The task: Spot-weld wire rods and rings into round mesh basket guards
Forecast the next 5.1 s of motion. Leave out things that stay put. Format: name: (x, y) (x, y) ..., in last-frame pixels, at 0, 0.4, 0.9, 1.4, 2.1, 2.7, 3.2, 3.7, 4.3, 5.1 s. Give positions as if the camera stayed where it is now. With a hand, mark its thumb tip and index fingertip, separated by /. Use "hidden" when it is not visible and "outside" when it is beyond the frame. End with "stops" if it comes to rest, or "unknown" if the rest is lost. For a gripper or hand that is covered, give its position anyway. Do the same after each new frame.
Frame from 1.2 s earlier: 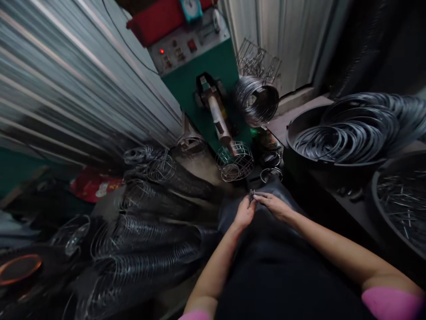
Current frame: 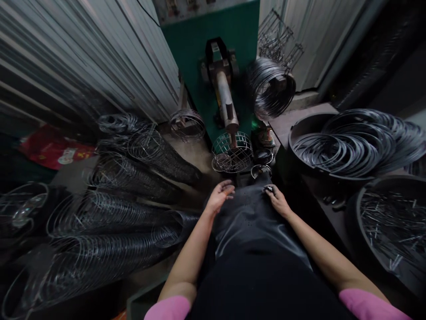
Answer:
round wire mesh basket guard: (232, 153) (231, 153) (233, 152) (236, 178) (235, 170) (236, 171) (237, 166) (234, 162) (233, 159) (230, 150)
bunch of short wire rods: (269, 189) (288, 181) (284, 178) (270, 175) (245, 170) (246, 173) (245, 168) (243, 159) (249, 155) (268, 182)
left hand: (234, 186)/(231, 181) (226, 162)/(210, 151) (227, 164)/(214, 151) (235, 193)/(220, 164) (237, 182)/(224, 157) (238, 180)/(227, 154) (238, 176)/(233, 159) (237, 167)/(231, 151) (236, 160)/(230, 145) (232, 157)/(216, 137)
right hand: (266, 190)/(266, 187) (288, 173)/(290, 173) (283, 176)/(283, 174) unknown

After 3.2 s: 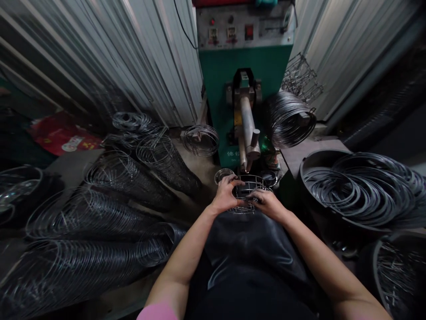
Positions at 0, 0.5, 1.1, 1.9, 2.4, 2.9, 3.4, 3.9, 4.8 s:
round wire mesh basket guard: (247, 193) (245, 188) (244, 184) (242, 174) (242, 172) (242, 197) (248, 198) (247, 189) (245, 178)
bunch of short wire rods: (256, 197) (254, 186) (261, 184) (277, 216) (277, 228) (252, 196) (256, 204) (255, 194) (264, 196)
left hand: (246, 204)/(244, 184) (246, 194)/(243, 175) (247, 185)/(242, 168) (243, 181)/(229, 157) (234, 183)/(220, 168) (242, 209)/(233, 181) (247, 207)/(239, 180) (246, 196)/(239, 171) (244, 180)/(235, 159)
right hand: (250, 200)/(245, 200) (248, 190)/(244, 189) (254, 186)/(255, 178) (277, 208)/(276, 206) (272, 227)/(269, 225) (251, 204)/(248, 195) (252, 208)/(244, 201) (251, 195)/(245, 193) (258, 195)/(256, 190)

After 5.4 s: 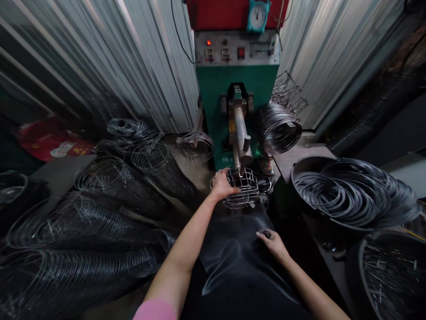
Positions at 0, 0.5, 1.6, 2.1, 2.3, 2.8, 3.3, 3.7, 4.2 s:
round wire mesh basket guard: (240, 188) (240, 191) (241, 192) (161, 239) (147, 239) (155, 241) (152, 247) stops
round wire grid basket form: hidden hidden (242, 191) (234, 201) (229, 208) (222, 218) (223, 237) (232, 251) (240, 249)
bunch of short wire rods: (266, 235) (271, 229) (254, 169) (244, 188) (240, 194) (233, 213) (243, 235) (268, 242) hidden
left hand: (238, 190)/(229, 169) (240, 196)/(231, 172) (219, 196)/(220, 194) (139, 237)/(144, 233) (136, 252)/(141, 249) (157, 258)/(157, 257) (163, 252)/(161, 249) (209, 235)/(213, 222) (225, 238)/(224, 222)
right hand: (257, 231)/(258, 236) (261, 225)/(261, 228) (246, 171)/(251, 175) (238, 193)/(239, 193) (233, 201)/(234, 199) (224, 220)/(228, 215) (228, 244)/(235, 236) (257, 236)/(261, 242) (334, 198)/(342, 196)

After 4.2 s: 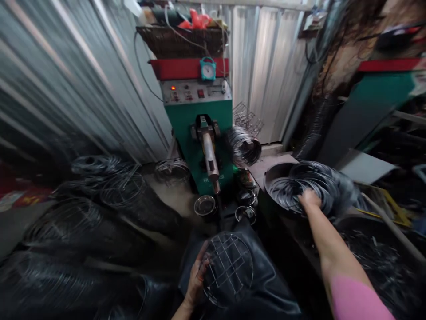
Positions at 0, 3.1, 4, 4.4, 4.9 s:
round wire grid basket form: (227, 268) (220, 265) (220, 260) (217, 259) (224, 256)
large wire ring: hidden hidden (212, 250) (218, 268) (222, 259)
bunch of short wire rods: hidden (264, 169) (231, 241) (227, 233) (246, 236)
left hand: (206, 259)/(206, 242) (196, 242)/(196, 238) (188, 251)/(201, 250) (181, 251)/(196, 252) (198, 260)/(197, 253)
right hand: (300, 195)/(307, 192) (262, 163)/(262, 164) (222, 255)/(219, 236) (218, 240)/(217, 231) (237, 236)/(238, 236)

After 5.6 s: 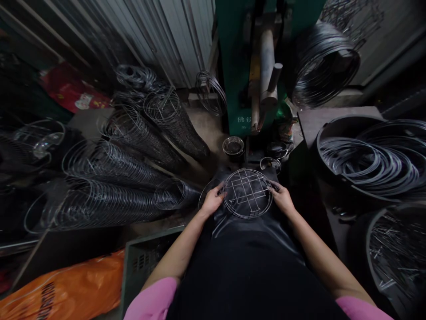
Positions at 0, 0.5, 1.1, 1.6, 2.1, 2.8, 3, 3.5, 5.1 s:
smaller wire ring: (212, 200) (209, 195) (209, 195) (209, 195) (209, 195) hidden hidden hidden (246, 172)
bunch of short wire rods: (275, 188) (275, 190) (277, 194) (278, 199) (279, 204) (282, 198) (278, 191) (275, 193) (274, 195)
left hand: (227, 193)/(226, 183) (229, 217)/(226, 188) (235, 218)/(223, 186) (239, 216)/(223, 185) (226, 212)/(224, 185) (225, 192)/(224, 181) (226, 188)/(225, 179) (228, 195)/(227, 182) (215, 171)/(222, 166)
right hand: (266, 186)/(265, 181) (267, 190)/(264, 184) (269, 198)/(264, 185) (265, 208)/(263, 186) (269, 205)/(270, 192) (271, 193)/(269, 184) (270, 190)/(268, 181) (268, 191)/(264, 184) (265, 187)/(259, 183)

